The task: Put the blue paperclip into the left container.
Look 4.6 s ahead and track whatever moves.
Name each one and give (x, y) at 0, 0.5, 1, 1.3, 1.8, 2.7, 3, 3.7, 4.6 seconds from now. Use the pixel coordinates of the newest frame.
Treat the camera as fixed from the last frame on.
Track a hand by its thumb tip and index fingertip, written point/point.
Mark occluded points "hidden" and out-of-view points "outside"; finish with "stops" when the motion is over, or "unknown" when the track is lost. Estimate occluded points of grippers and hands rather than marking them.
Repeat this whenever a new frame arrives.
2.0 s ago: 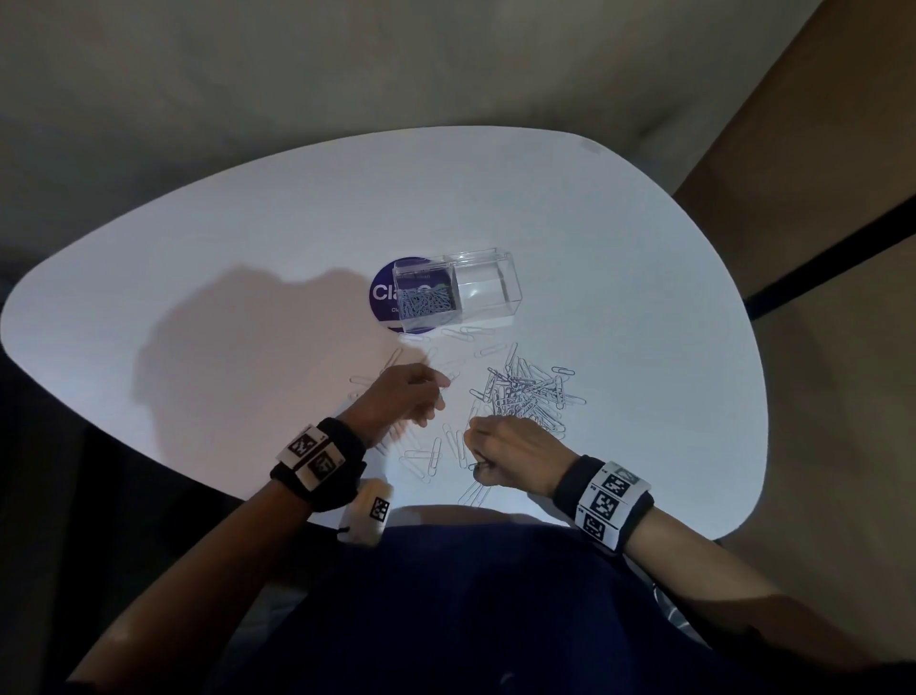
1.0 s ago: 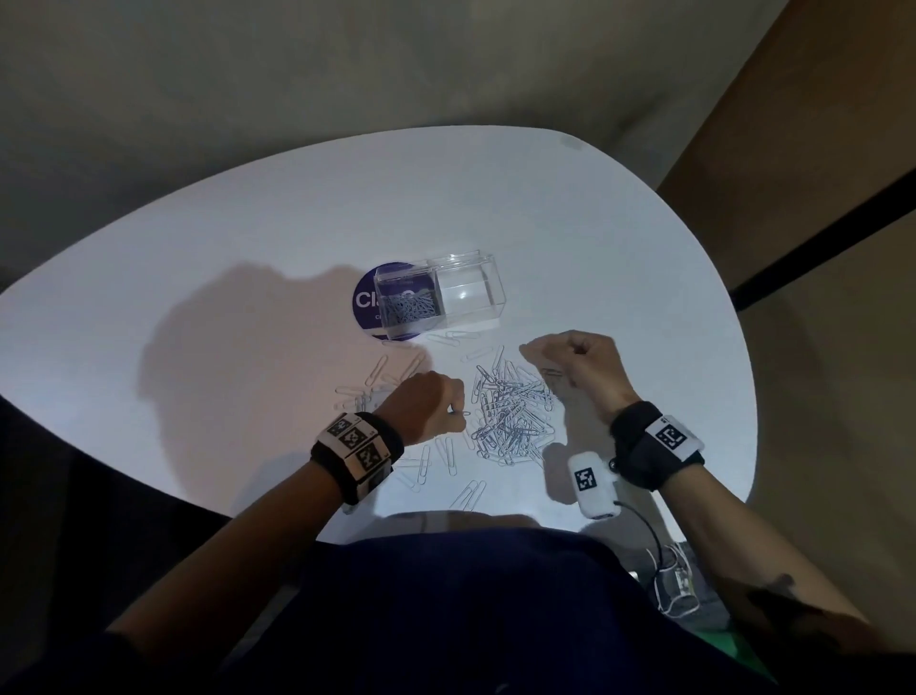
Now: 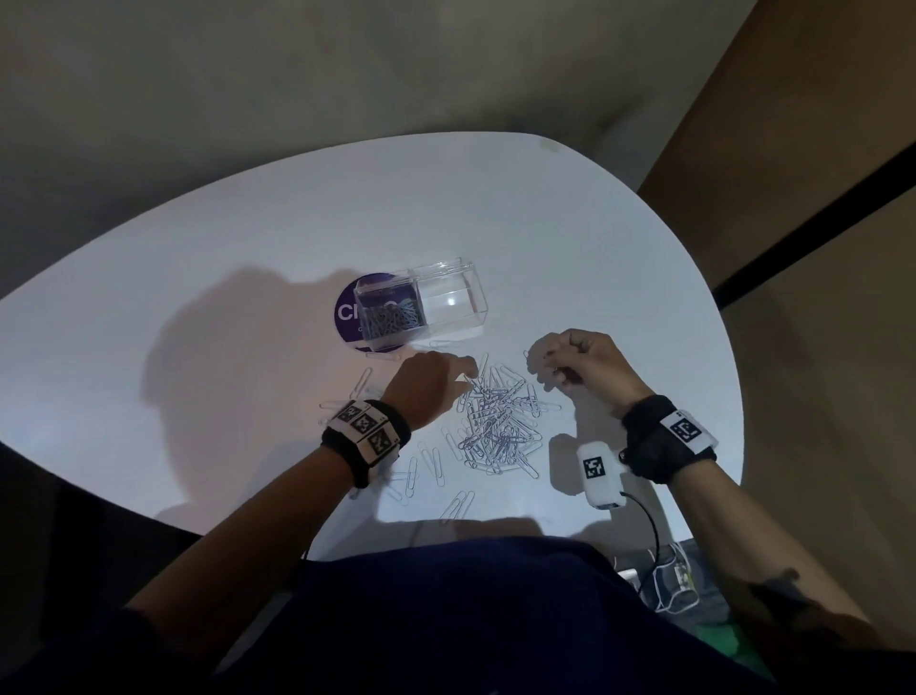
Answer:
bunch of blue paperclips: (568, 375) (549, 400) (530, 424) (528, 436) (540, 409) (466, 330) hidden hidden hidden
left hand: (470, 379)/(473, 375) (451, 383)/(437, 384) (491, 433)/(487, 430) (484, 429)/(487, 433) (484, 418)/(481, 425) (391, 310)/(391, 319) (396, 307)/(404, 317) (418, 373)/(436, 375) (445, 446)/(438, 446)
right hand: (549, 361)/(552, 362) (535, 370)/(566, 383) (505, 443)/(506, 432) (509, 451)/(511, 444) (505, 419)/(507, 419) (452, 309)/(454, 324) (400, 290)/(398, 291) (446, 341)/(443, 346) (505, 442)/(507, 441)

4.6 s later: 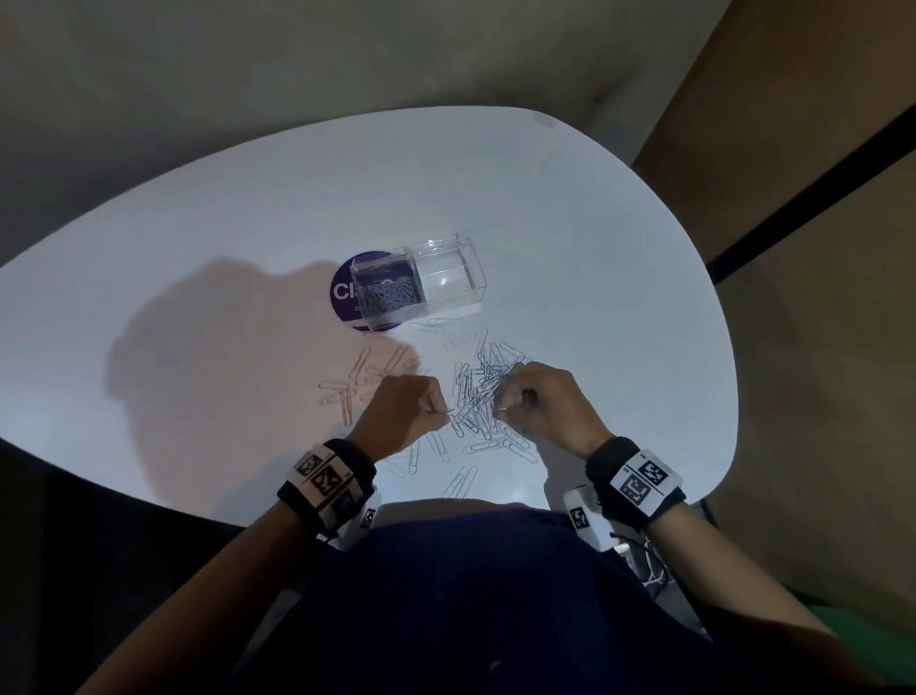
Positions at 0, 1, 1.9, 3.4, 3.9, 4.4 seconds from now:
bunch of blue paperclips: hidden (559, 388) (541, 393) (523, 361) (519, 364) (516, 368)
left hand: (447, 421)/(441, 421) (451, 421)/(446, 422) (461, 388)/(449, 405) (449, 381)/(454, 386) (467, 364)/(470, 366) (461, 377)/(465, 369)
right hand: (506, 416)/(509, 414) (531, 409)/(533, 403) (519, 415)/(522, 405) (509, 373)/(514, 377) (511, 362)/(514, 359) (497, 382)/(491, 375)

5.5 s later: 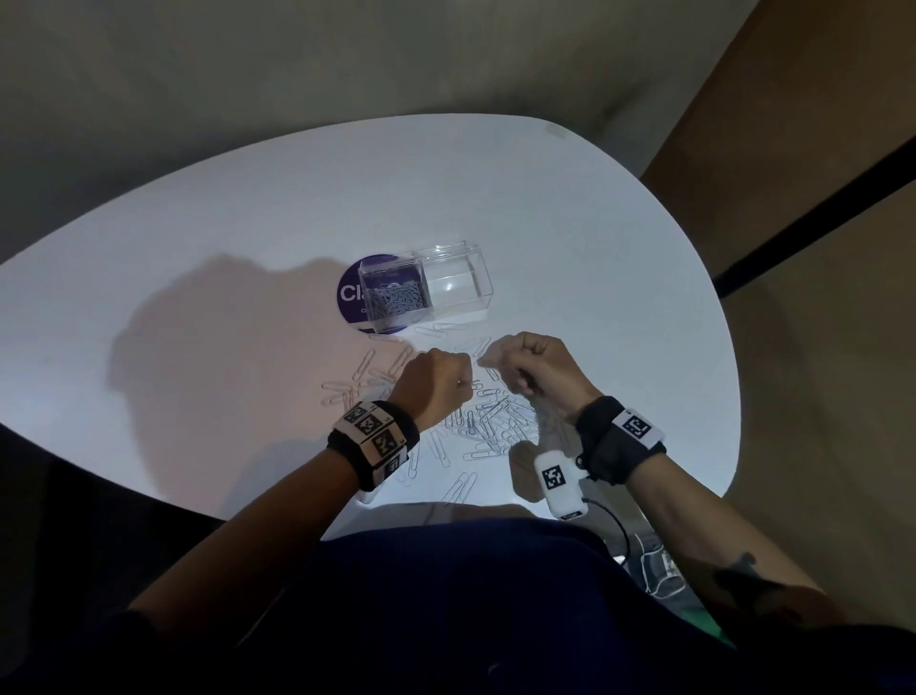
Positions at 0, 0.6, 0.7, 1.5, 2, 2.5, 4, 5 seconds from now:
bunch of blue paperclips: (525, 378) (495, 373) (491, 373) (416, 279) hidden hidden hidden hidden
left hand: (462, 384)/(462, 387) (440, 364)/(445, 372) (442, 365)/(441, 374) (372, 276)/(391, 272) (388, 354)/(412, 344) (433, 401)/(441, 401) (440, 414)/(432, 413) (435, 415)/(428, 410)
right hand: (496, 361)/(499, 366) (482, 392)/(490, 390) (475, 388)/(493, 386) (414, 280)/(405, 275) (434, 291)/(414, 285) (472, 434)/(459, 427) (498, 402)/(504, 402) (502, 391)/(507, 391)

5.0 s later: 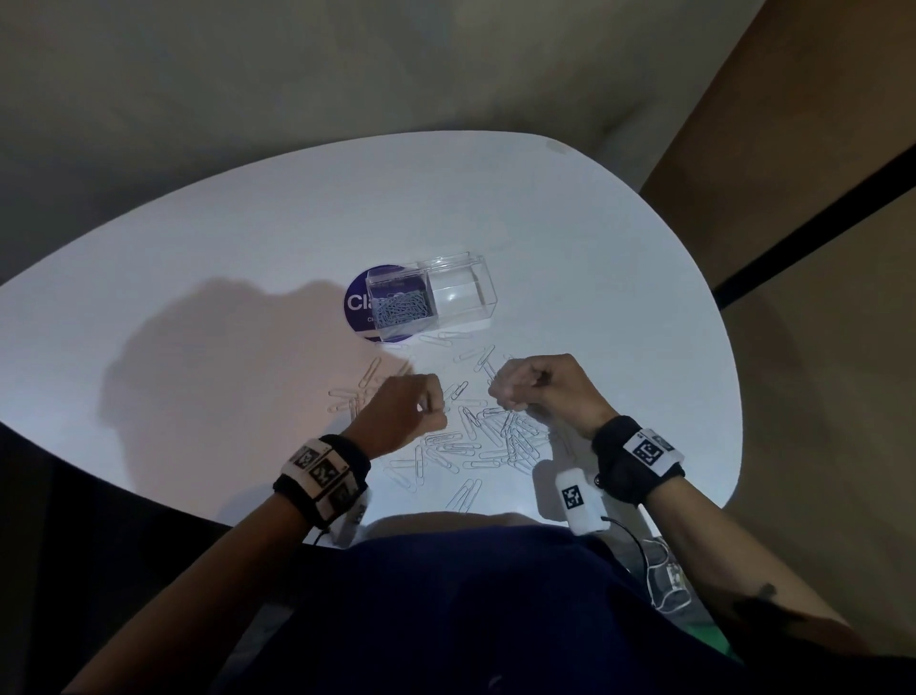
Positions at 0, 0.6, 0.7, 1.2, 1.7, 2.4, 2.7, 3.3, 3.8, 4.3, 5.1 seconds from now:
bunch of blue paperclips: (541, 380) (509, 395) (505, 400) (526, 391) (517, 403) (566, 388) (578, 395) (556, 401) (572, 392) (588, 384) (585, 377)
left hand: (440, 422)/(433, 416) (463, 392)/(456, 384) (451, 391)/(452, 393) (450, 388)/(449, 398) (472, 391)/(458, 402) (470, 418)/(472, 409) (466, 414)/(457, 417) (481, 390)/(482, 392) (526, 386)/(535, 377) (483, 388)/(496, 392) (502, 393)/(507, 375)
right hand: (506, 398)/(511, 397) (493, 412)/(493, 406) (495, 418)/(494, 411) (504, 410)/(510, 404) (497, 417)/(504, 416) (557, 374)/(549, 385) (562, 383)/(553, 380) (548, 412)/(556, 417) (576, 391)/(565, 382) (554, 389)/(556, 393) (552, 379)/(556, 388)

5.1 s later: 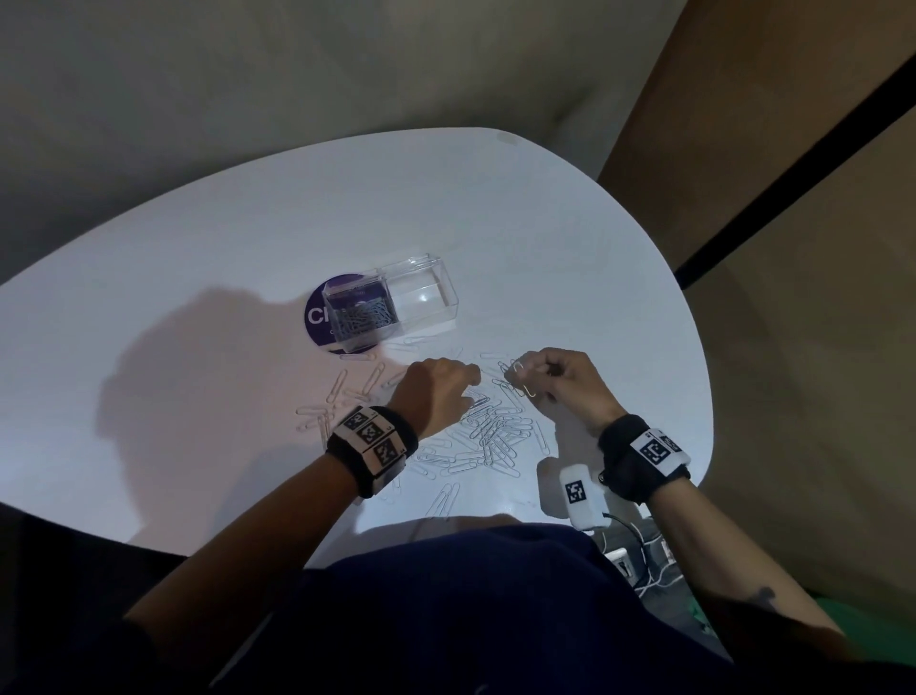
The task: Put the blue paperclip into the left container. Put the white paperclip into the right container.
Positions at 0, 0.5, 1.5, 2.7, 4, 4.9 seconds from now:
bunch of blue paperclips: (552, 370) (550, 374) (546, 383) hidden (467, 303) hidden
left hand: (472, 393)/(477, 374) (474, 397)/(473, 401) (444, 391)/(438, 391) (455, 406)/(446, 405) (353, 298)/(353, 300) (314, 343)/(320, 337)
right hand: (520, 375)/(525, 383) (515, 382)/(512, 386) (531, 367)/(512, 385) (505, 387)/(501, 389) (451, 292)/(436, 293) (380, 286)/(383, 296)

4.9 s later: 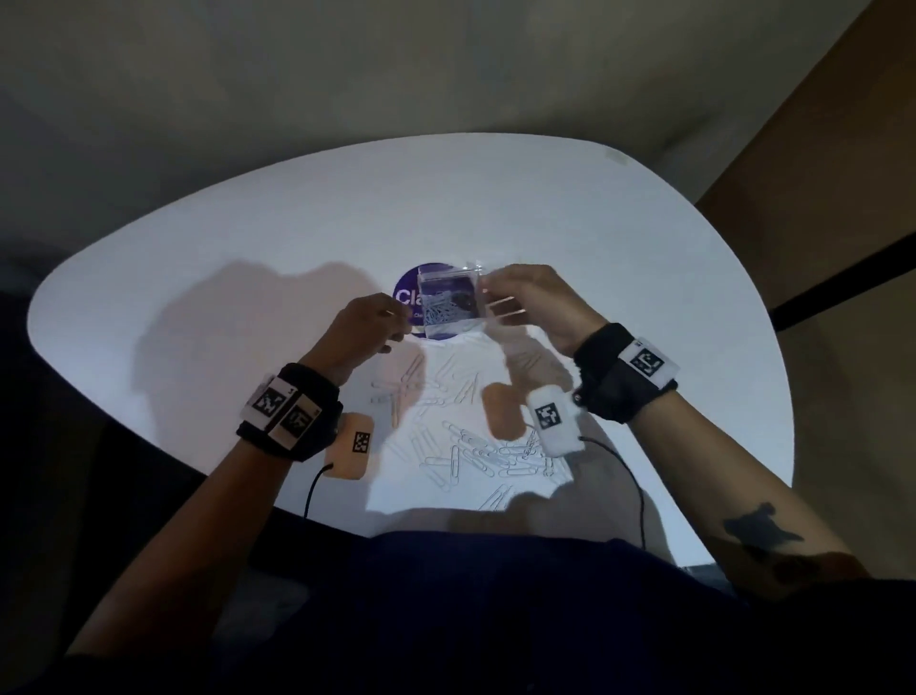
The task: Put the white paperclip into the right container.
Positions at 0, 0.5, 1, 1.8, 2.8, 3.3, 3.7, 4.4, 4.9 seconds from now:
pile of white paperclips: (479, 444) (479, 444) (517, 432) (505, 418) (513, 399) (517, 409) stops
bunch of white paperclips: hidden hidden hidden hidden hidden (537, 383) (540, 305) (510, 277) (532, 290)
bunch of white paperclips: hidden hidden hidden hidden hidden (489, 377) (486, 365) (496, 327) (522, 287)
left hand: (407, 323)/(412, 319) (401, 414)/(398, 383) (496, 504)/(493, 397) (409, 478)/(398, 447) (491, 423)/(496, 379) (484, 381)/(487, 374) (484, 379)/(472, 377) (495, 341)/(482, 344) (516, 292)/(521, 285)
right hand: (483, 280)/(481, 290) (606, 443)/(616, 403) (552, 481)/(545, 396) (552, 512)/(581, 480) (525, 448)/(530, 388) (544, 397)/(537, 394) (548, 318)/(546, 310) (519, 285)/(509, 281) (567, 348)/(570, 352)

